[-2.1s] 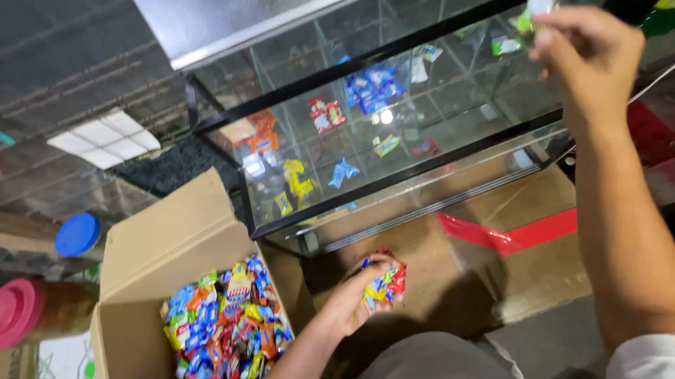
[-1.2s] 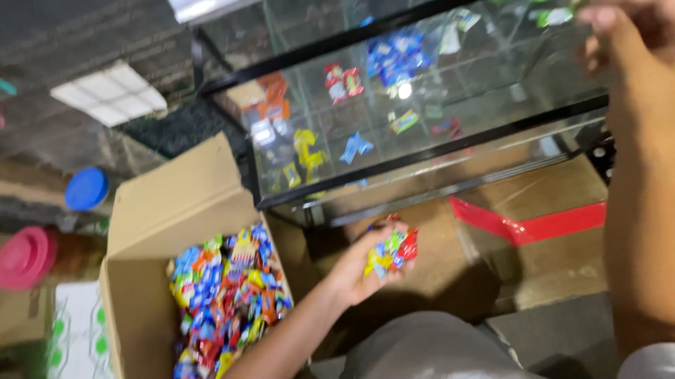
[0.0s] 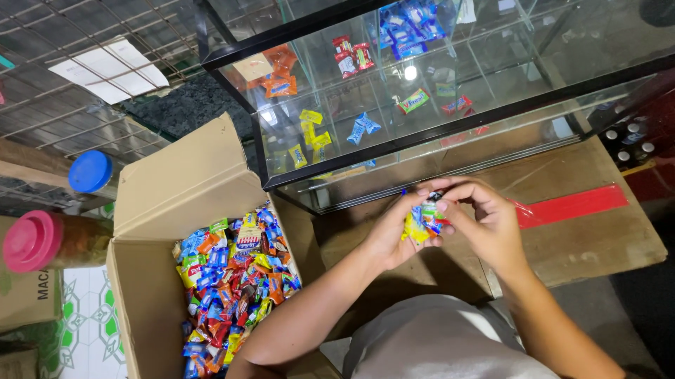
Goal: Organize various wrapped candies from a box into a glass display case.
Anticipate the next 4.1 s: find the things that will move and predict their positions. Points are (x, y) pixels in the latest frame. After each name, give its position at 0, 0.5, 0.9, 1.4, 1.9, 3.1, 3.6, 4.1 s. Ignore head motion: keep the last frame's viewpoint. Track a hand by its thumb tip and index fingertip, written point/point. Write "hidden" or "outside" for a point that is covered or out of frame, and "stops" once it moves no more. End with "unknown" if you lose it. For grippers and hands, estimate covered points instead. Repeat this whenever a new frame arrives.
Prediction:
handful of assorted wrapped candies: (424, 220) (422, 218) (421, 219) (411, 218) (410, 215) (402, 209) (400, 217) (341, 253)
green and white candy: (430, 213) (441, 190) (567, 69) outside hidden hidden hidden hidden
yellow candy with blue lettering: (416, 232) (413, 242) (410, 242) (402, 240) (400, 237) (397, 231) (402, 221) (331, 187)
red wrapped candy: (442, 210) (438, 209) (435, 207) (423, 209) (421, 206) hidden hidden (368, 236)
left hand: (424, 191)/(449, 183) (413, 186)/(436, 185) (412, 187)/(433, 180) (403, 188)/(421, 178) (400, 185)/(419, 178) (395, 184)/(413, 175) (398, 192)/(415, 186) (326, 231)/(348, 220)
right hand: (444, 207)/(444, 201) (463, 189)/(464, 184) (604, 75)/(605, 85) outside outside (398, 249)/(402, 223) (412, 229)/(414, 216) (341, 192)/(338, 184)

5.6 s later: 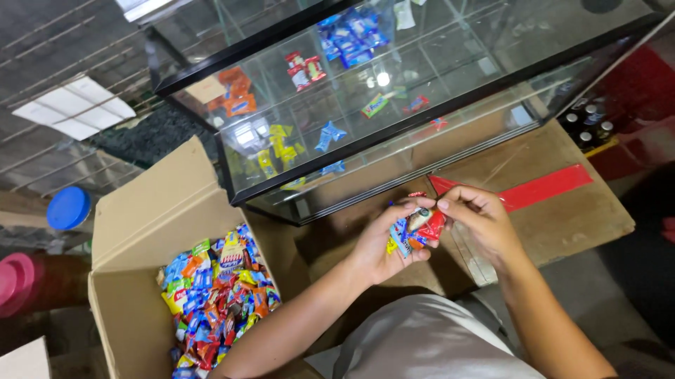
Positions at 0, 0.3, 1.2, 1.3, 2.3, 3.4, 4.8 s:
handful of assorted wrapped candies: (411, 231) (417, 217) (417, 211) (416, 210) (407, 207) (407, 213) (364, 236)
red wrapped candy: (431, 225) (455, 190) (437, 100) stops
beige and brown candy: (420, 219) (429, 203) (431, 197) (430, 196) (571, 50) hidden hidden
left hand: (409, 205)/(431, 204) (412, 191)/(433, 191) (410, 188)/(430, 186) (409, 187)/(428, 186) (402, 185)/(418, 184) (402, 191)/(420, 196) (361, 211)/(382, 214)
right hand: (445, 203)/(444, 211) (475, 174)/(475, 183) (469, 124)/(463, 125) (466, 138)/(460, 140) (602, 48)/(595, 52) outside (399, 170)/(392, 169)

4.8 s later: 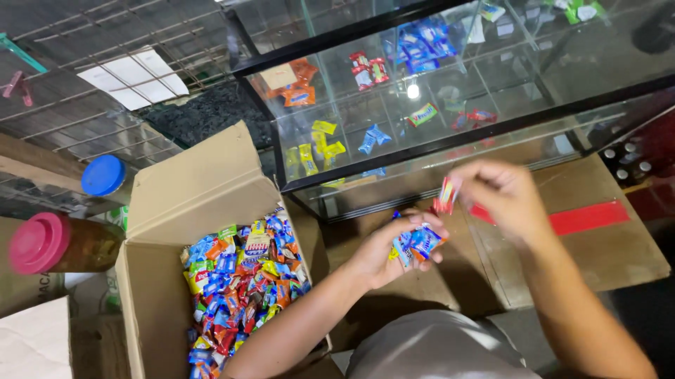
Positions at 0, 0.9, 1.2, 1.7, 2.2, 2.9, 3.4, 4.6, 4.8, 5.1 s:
handful of assorted wrapped candies: (416, 244) (399, 238) (394, 234) (398, 238) (396, 236) (393, 227) (396, 229) (390, 227) stops
red and white candy: hidden hidden hidden (416, 210) (425, 193) outside hidden hidden hidden hidden
blue wrapped candy: (425, 241) (407, 234) (404, 230) (406, 237) (404, 237) (404, 227) (408, 227) (413, 181) (446, 79) outside
green and light blue V-Fresh candy: (402, 252) (386, 245) (382, 242) (386, 242) (384, 243) (382, 234) (385, 237) (383, 230) stops
orange wrapped candy: hidden hidden hidden (422, 237) (421, 237) (417, 224) hidden (406, 225) stops
yellow wrapped candy: (393, 254) (378, 249) (375, 247) (376, 248) (375, 248) (374, 242) (377, 245) (374, 239) stops
left hand: (416, 219)/(436, 225) (396, 212)/(419, 209) (390, 210)/(414, 207) (387, 206)/(409, 223) (384, 203)/(416, 194) (384, 198)/(411, 196) (386, 201)/(415, 196) (378, 194)/(408, 188) stops
right hand: (458, 184)/(450, 182) (376, 15)/outside (420, 108)/(411, 102) (426, 215)/(412, 197) (439, 188)/(433, 180) outside outside (434, 187)/(429, 174) (460, 91)/(460, 85) outside

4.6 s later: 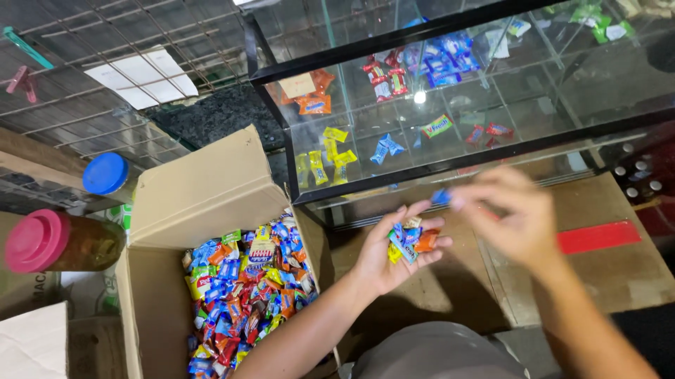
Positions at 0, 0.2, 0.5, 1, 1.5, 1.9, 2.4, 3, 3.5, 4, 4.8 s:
blue wrapped candy: (441, 198) (483, 96) outside hidden hidden hidden hidden hidden hidden hidden hidden
blue wrapped candy: hidden hidden (411, 235) (412, 238) (415, 238) (419, 244) (466, 184) outside hidden hidden hidden
blue wrapped candy: hidden hidden hidden hidden hidden hidden (398, 231) (394, 227) (396, 220) (403, 227) outside
left hand: (400, 208)/(430, 203) (399, 208)/(429, 202) (397, 210)/(428, 203) (396, 210)/(429, 205) (398, 206)/(435, 202) (401, 208)/(437, 204) (398, 209)/(435, 210) (389, 207)/(429, 207) (384, 204)/(427, 201) (393, 205)/(433, 224) (391, 210)/(433, 208)
right hand: (464, 205)/(459, 192) (498, 109)/(498, 102) (490, 12)/outside (495, 60)/(495, 47) (439, 235)/(434, 214) (423, 258)/(421, 235) (468, 195)/(488, 182) (456, 3)/outside (481, 89)/(482, 104) (422, 237)/(411, 225) (474, 9)/outside

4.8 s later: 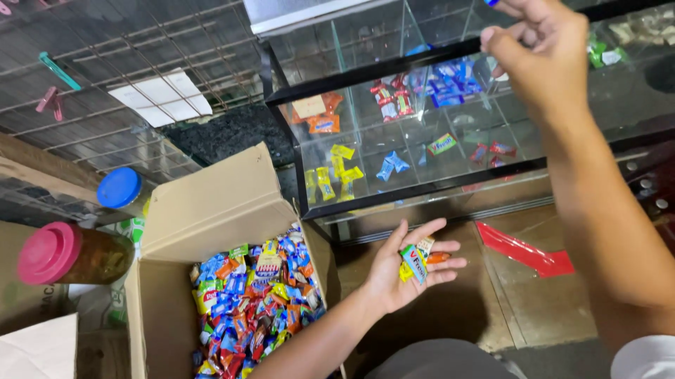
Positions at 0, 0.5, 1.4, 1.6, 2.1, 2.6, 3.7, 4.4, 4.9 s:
handful of assorted wrapped candies: (418, 261) (415, 260) (415, 258) (415, 254) (418, 253) (438, 267) (432, 254) (457, 245) (542, 233)
green and light blue V-Fresh candy: (415, 264) (411, 260) (422, 253) (448, 228) (450, 151) stops
beige and brown candy: (424, 247) (421, 245) (416, 243) (415, 242) (417, 242) (441, 255) outside hidden hidden
orange wrapped candy: (438, 258) (434, 254) (433, 249) (432, 248) (436, 249) (454, 272) (448, 248) (469, 239) (557, 227)
yellow wrapped candy: (405, 272) (404, 270) (412, 261) (410, 262) (413, 261) (428, 276) (427, 257) (453, 248) (526, 239)
left hand: (402, 221)/(443, 221) (399, 220)/(438, 218) (404, 222)/(438, 219) (401, 222)/(432, 220) (402, 221)/(434, 216) (424, 223)/(465, 229) (420, 213)/(453, 220) (456, 216)/(473, 213) (549, 230)/(560, 186)
right hand: (487, 33)/outside (496, 111)/(495, 108) (434, 263)/(433, 248) (466, 231)/(460, 220) (461, 179)/(468, 149) (456, 241)/(445, 241) outside outside (616, 215)/(608, 206)

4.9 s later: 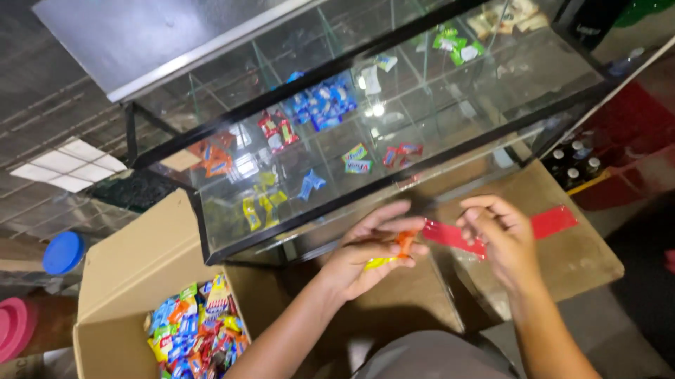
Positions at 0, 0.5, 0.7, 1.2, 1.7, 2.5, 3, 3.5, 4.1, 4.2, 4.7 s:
handful of assorted wrapped candies: (392, 253) (371, 298) hidden hidden hidden hidden hidden hidden hidden hidden hidden
orange wrapped candy: (404, 244) (385, 296) (365, 308) (296, 273) (122, 153) hidden hidden hidden hidden hidden hidden
yellow wrapped candy: (380, 262) (366, 299) (346, 310) (277, 335) (281, 315) (269, 321) (274, 307) (228, 229) hidden hidden hidden
left hand: (394, 250)/(404, 202) (382, 314)/(384, 239) (361, 323)/(363, 254) (284, 315)/(293, 273) (271, 286)/(292, 276) (240, 284)/(273, 267) (253, 285)/(286, 277) (265, 283)/(292, 280) (214, 319)/(239, 303) (180, 322)/(200, 311) outside/(221, 343)
right hand: (473, 212)/(467, 204) (396, 275)/(388, 268) (372, 288)/(366, 288) (312, 262)/(308, 261) (142, 152)/(137, 138) (255, 315)/(252, 306) (287, 306)/(285, 301) (252, 242)/(242, 226) (292, 268)/(285, 265) (296, 274)/(290, 271) (306, 292)/(301, 288)

